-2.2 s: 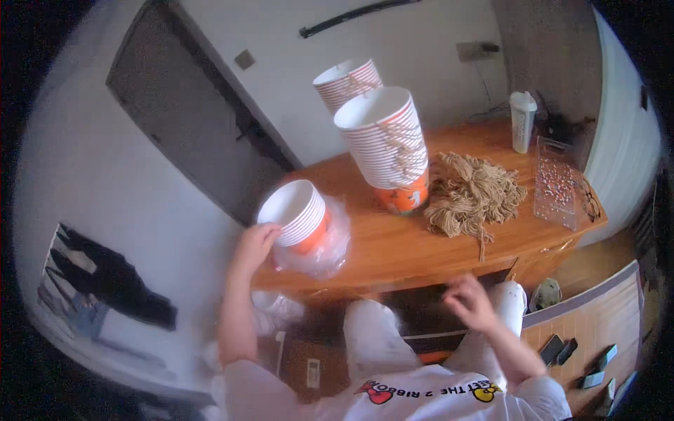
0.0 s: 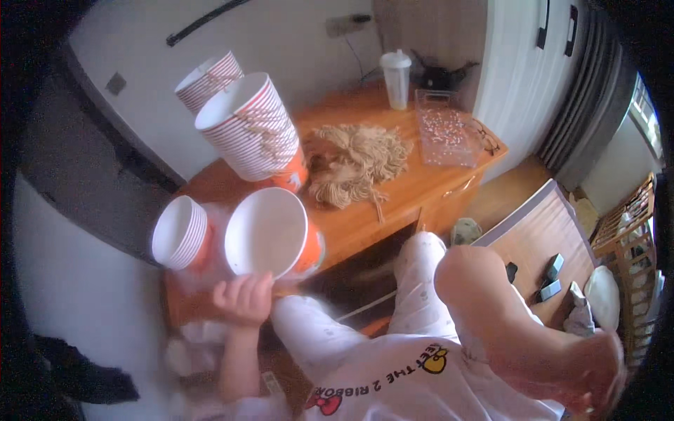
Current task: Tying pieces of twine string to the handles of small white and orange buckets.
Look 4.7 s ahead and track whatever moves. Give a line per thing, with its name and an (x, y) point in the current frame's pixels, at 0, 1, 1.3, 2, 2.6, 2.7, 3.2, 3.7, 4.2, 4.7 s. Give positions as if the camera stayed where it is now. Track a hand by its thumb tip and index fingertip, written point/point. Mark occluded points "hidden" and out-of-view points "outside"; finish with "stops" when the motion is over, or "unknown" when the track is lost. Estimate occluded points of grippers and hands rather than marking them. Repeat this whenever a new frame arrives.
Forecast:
white and orange paper bucket: (274, 236) (273, 237) (273, 237) (273, 237) (273, 237) (273, 237) (273, 237) (273, 237) (273, 237) (298, 223)
piece of twine: hidden (376, 205) (388, 203) (367, 243) (343, 287) (333, 294) (324, 318) (308, 299) (301, 294) (294, 289)
left hand: (255, 285)/(255, 280) (242, 348)/(227, 319) (269, 396)/(253, 385) (360, 368)/(363, 358) (340, 290)/(343, 287) (329, 293)/(332, 294) (296, 297)/(308, 303) (307, 303)/(318, 303) (297, 318)/(307, 318) (292, 296)/(295, 300)

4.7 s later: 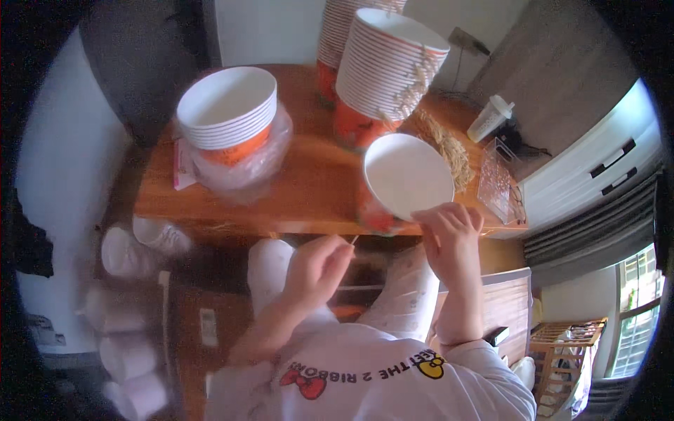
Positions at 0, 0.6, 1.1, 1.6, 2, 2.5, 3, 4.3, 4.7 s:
piece of twine: (354, 242) hidden hidden hidden (396, 232) (381, 246) (388, 239) (385, 234) (391, 235)
left hand: (350, 249)/(346, 254) (383, 238)/(376, 241) (387, 233)/(384, 232) (389, 231)/(383, 229) (382, 243)/(383, 238) (380, 240)/(384, 237) (380, 243)/(384, 240) (374, 246)/(373, 235) (377, 243)/(378, 234)
right hand: (425, 227)/(417, 215) (424, 235)/(421, 225) (426, 239)/(421, 219) (405, 235)/(393, 216) (405, 271)/(400, 261) (373, 269)/(384, 250) (375, 273)/(379, 265) (390, 253)/(391, 238) (396, 247)/(406, 228)

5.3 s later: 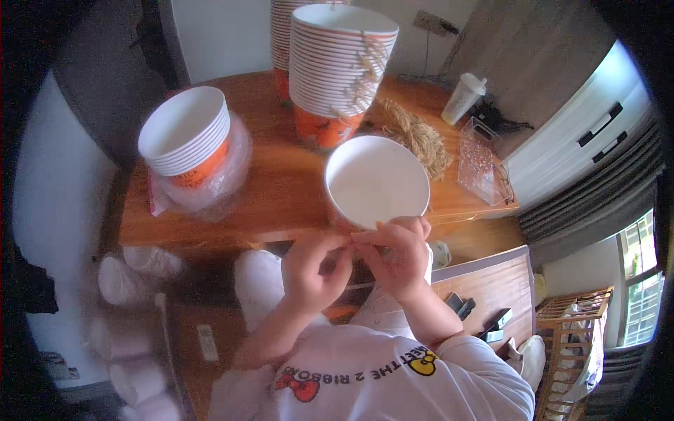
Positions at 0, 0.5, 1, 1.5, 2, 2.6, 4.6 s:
white and orange paper bucket: (377, 185) (377, 185) (377, 185) (377, 185) (376, 186) (373, 184) (372, 204)
piece of twine: (352, 239) (353, 238) (357, 238) (355, 237) (362, 236) (363, 238) (358, 268)
left hand: (347, 250)/(343, 241) (347, 247)/(348, 236) (348, 248)/(346, 240) (346, 245)/(344, 241) (351, 245)/(351, 239) (356, 242)/(359, 238) (305, 218)/(360, 190)
right hand: (360, 246)/(363, 236) (361, 245)/(361, 233) (363, 246)/(369, 231) (365, 246)/(366, 234) (369, 251)/(387, 245) (370, 245)/(388, 237) (349, 331)/(347, 323)

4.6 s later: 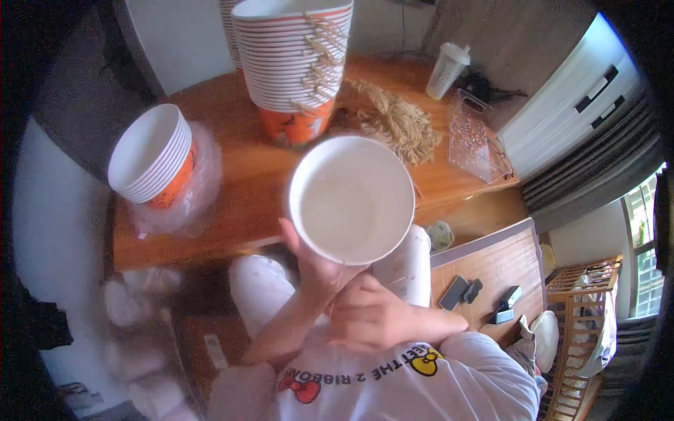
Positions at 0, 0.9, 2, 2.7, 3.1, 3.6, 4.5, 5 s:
white and orange paper bucket: (351, 200) (321, 242) (316, 186) (316, 186) (316, 186) (316, 186) (312, 182) (310, 184)
piece of twine: (340, 274) (376, 254) (389, 227) (392, 225) (392, 225) (377, 190) (368, 167) (362, 202)
left hand: (276, 227)/(334, 187) (236, 250)/(218, 236) (326, 251)/(337, 264) (309, 260)/(320, 281) (310, 251)/(326, 269) (312, 246)/(332, 258) (305, 241)/(324, 247) (301, 257)/(315, 251)
right hand: (337, 341)/(333, 334) (405, 275)/(397, 282) (416, 226)/(404, 240) (407, 223)/(396, 235) (405, 227)/(392, 238) (396, 226)/(408, 208) (322, 253)/(304, 224) (342, 285)/(333, 277)

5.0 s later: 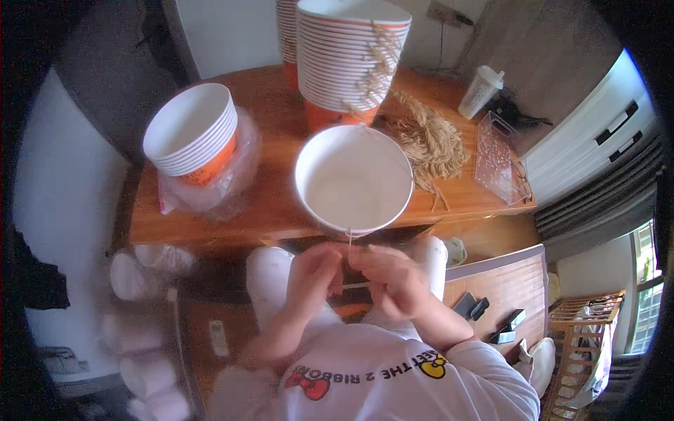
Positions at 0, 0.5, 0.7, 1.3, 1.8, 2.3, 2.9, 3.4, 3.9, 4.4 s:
piece of twine: (400, 205) (346, 239) (347, 239) (376, 234) (379, 230) (375, 232) (370, 232) (400, 174) stops
left hand: (335, 250)/(347, 247) (335, 245)/(335, 237) (338, 245)/(335, 238) (343, 250)/(338, 244) (348, 250)/(344, 242) (348, 255)/(345, 242) (343, 250)/(347, 243) (329, 246)/(326, 236) (331, 247)/(327, 237) (331, 253)/(326, 241)
right hand: (372, 281)/(368, 271) (352, 261)/(355, 243) (354, 260)/(358, 246) (362, 266)/(366, 256) (369, 255)/(375, 241) (361, 253)/(375, 247) (351, 260)/(364, 246) (343, 246)/(350, 234) (348, 247)/(350, 239) (350, 246)/(355, 237)

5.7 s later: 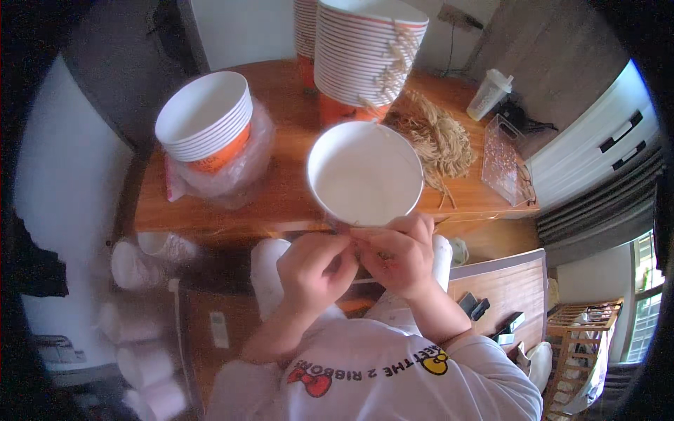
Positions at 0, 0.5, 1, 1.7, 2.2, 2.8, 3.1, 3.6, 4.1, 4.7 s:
white and orange paper bucket: (364, 176) (364, 176) (361, 179) (360, 179) (356, 179) (348, 183) (373, 258) (407, 117) outside (357, 12)
piece of twine: (418, 172) (417, 178) (419, 182) (417, 184) (407, 194) (377, 245) (412, 223) hidden hidden hidden
left hand: (344, 247)/(346, 239) (350, 243)/(346, 236) (356, 243)/(355, 238) (350, 240)/(354, 243) (346, 241)/(344, 237) (338, 241)/(333, 228) (344, 324)/(344, 318) (372, 257)/(387, 243) outside (370, 43)/(353, 30)
right hand: (362, 242)/(370, 232) (377, 243)/(389, 233) (371, 244)/(385, 233) (367, 256)/(380, 241) (361, 264)/(363, 256) (391, 253)/(400, 247) (421, 231)/(403, 212) (353, 249)/(339, 248) (342, 246)/(333, 245) (341, 247)/(334, 244)

